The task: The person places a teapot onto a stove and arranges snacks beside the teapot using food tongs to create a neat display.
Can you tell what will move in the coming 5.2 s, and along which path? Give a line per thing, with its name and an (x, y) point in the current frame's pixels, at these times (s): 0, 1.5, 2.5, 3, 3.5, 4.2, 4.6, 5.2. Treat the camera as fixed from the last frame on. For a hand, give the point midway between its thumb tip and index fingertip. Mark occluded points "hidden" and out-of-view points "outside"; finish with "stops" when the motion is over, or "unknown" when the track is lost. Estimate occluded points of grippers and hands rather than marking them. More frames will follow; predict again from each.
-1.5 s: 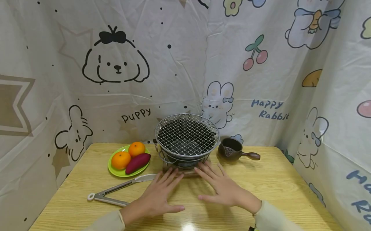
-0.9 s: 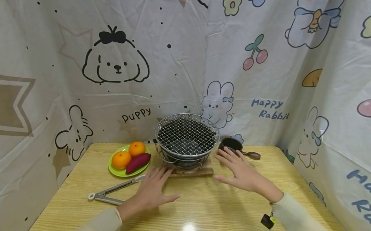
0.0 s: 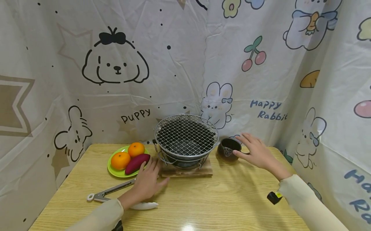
right hand: (233, 143) (241, 149) (240, 152) (241, 153) stops

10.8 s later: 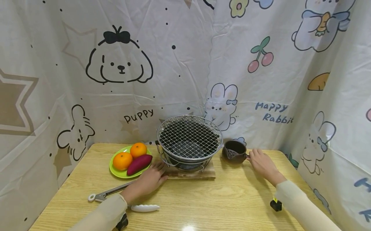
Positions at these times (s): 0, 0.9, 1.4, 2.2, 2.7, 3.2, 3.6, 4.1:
brown clay teapot with side handle: (235, 152) (238, 147) (239, 145) (242, 140) (243, 137) (244, 132) (244, 128) (242, 124)
right hand: (248, 156) (252, 152) (254, 151) (257, 145) (259, 142) (261, 138) (261, 135) (259, 130)

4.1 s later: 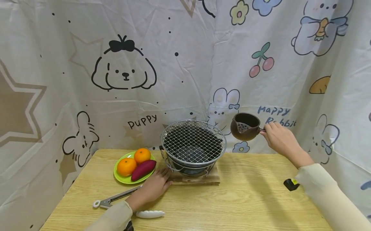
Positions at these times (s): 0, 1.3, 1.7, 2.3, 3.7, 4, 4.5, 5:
brown clay teapot with side handle: (245, 127) (241, 120) (237, 117) (231, 113) (222, 111) (221, 111) (218, 111) (213, 111)
right hand: (263, 133) (258, 126) (255, 123) (249, 118) (240, 115) (239, 114) (236, 114) (232, 113)

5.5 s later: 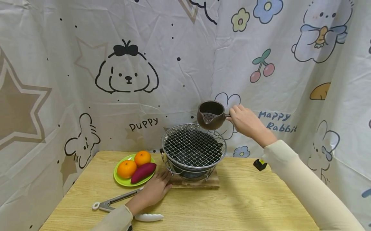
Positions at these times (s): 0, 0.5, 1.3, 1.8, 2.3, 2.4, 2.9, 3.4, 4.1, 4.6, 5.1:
brown clay teapot with side handle: (211, 116) (208, 117) (207, 120) (207, 120) (205, 121) (205, 121) (206, 122) (206, 124) (205, 126) stops
right hand: (229, 117) (226, 119) (225, 121) (224, 122) (223, 122) (223, 122) (223, 124) (223, 126) (221, 127) stops

